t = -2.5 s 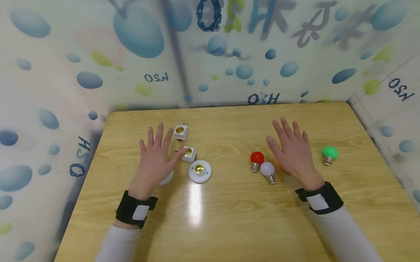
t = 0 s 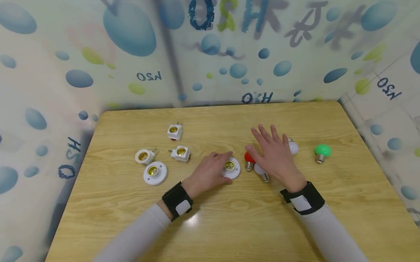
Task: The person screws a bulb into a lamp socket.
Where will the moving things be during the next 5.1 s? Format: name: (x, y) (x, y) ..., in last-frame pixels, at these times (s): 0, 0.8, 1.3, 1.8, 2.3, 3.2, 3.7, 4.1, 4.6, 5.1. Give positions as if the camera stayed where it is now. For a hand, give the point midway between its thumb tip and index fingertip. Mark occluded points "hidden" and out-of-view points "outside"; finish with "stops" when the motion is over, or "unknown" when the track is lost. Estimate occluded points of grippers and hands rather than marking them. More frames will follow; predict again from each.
red bulb: (249, 159) (251, 156) (250, 155) (245, 147) (232, 157) (227, 161) stops
right hand: (247, 139) (246, 153) (245, 155) (237, 145) (227, 158) (222, 163) (224, 166) (225, 166) (220, 164) (224, 165)

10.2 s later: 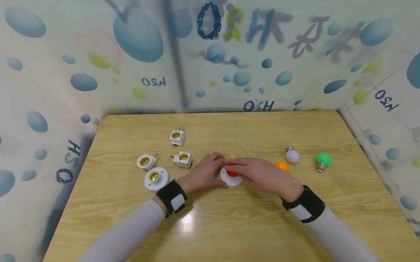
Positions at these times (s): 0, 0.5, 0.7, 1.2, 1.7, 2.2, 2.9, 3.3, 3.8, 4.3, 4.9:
round white lamp socket: (231, 177) (230, 177) (230, 177) (231, 176) (231, 177) (231, 177) (230, 177) (232, 177) (226, 169) stops
red bulb: (232, 172) (231, 171) (231, 171) (232, 171) (233, 172) (233, 172) (232, 172) (235, 171) (239, 161) stops
left hand: (225, 176) (224, 177) (224, 177) (226, 175) (225, 176) (225, 176) (226, 177) (227, 175) (227, 169) stops
right hand: (229, 174) (227, 174) (227, 173) (225, 174) (227, 176) (227, 175) (224, 175) (227, 173) (232, 164) (232, 163) (230, 160)

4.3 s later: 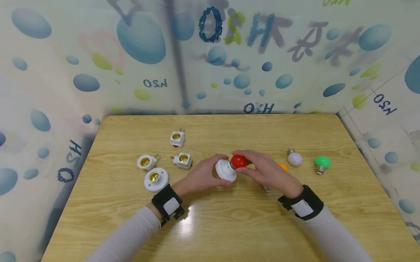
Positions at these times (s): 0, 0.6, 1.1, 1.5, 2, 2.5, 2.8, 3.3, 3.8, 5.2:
round white lamp socket: (226, 170) (226, 168) (227, 168) (234, 162) (240, 139) stops
red bulb: (238, 162) (238, 161) (236, 160) (239, 154) (245, 131) (240, 131) stops
left hand: (226, 170) (226, 168) (226, 167) (221, 162) (215, 167) (216, 171) (216, 172) (216, 171) (207, 162) (182, 159)
right hand: (232, 164) (230, 161) (231, 161) (233, 153) (240, 131) (236, 131) (235, 133) (238, 134) (244, 136) (254, 148)

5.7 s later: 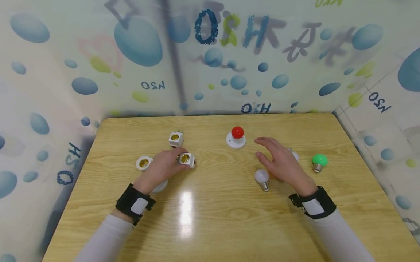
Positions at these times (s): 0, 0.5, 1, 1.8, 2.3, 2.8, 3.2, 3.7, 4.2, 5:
square white plug-in socket: (187, 159) (211, 167) (223, 173) (223, 174) (223, 174) (223, 174) (223, 174) (223, 175) (222, 176) (220, 177)
white bulb: (262, 178) (262, 178) (262, 178) (262, 178) (260, 175) (259, 175) (248, 164) (233, 165) (226, 169) (224, 171)
left hand: (185, 160) (210, 168) (222, 175) (219, 176) stops
right hand: (253, 147) (253, 149) (253, 152) (253, 167) (255, 175) (253, 174) (241, 164) (228, 165) (221, 171) (220, 174)

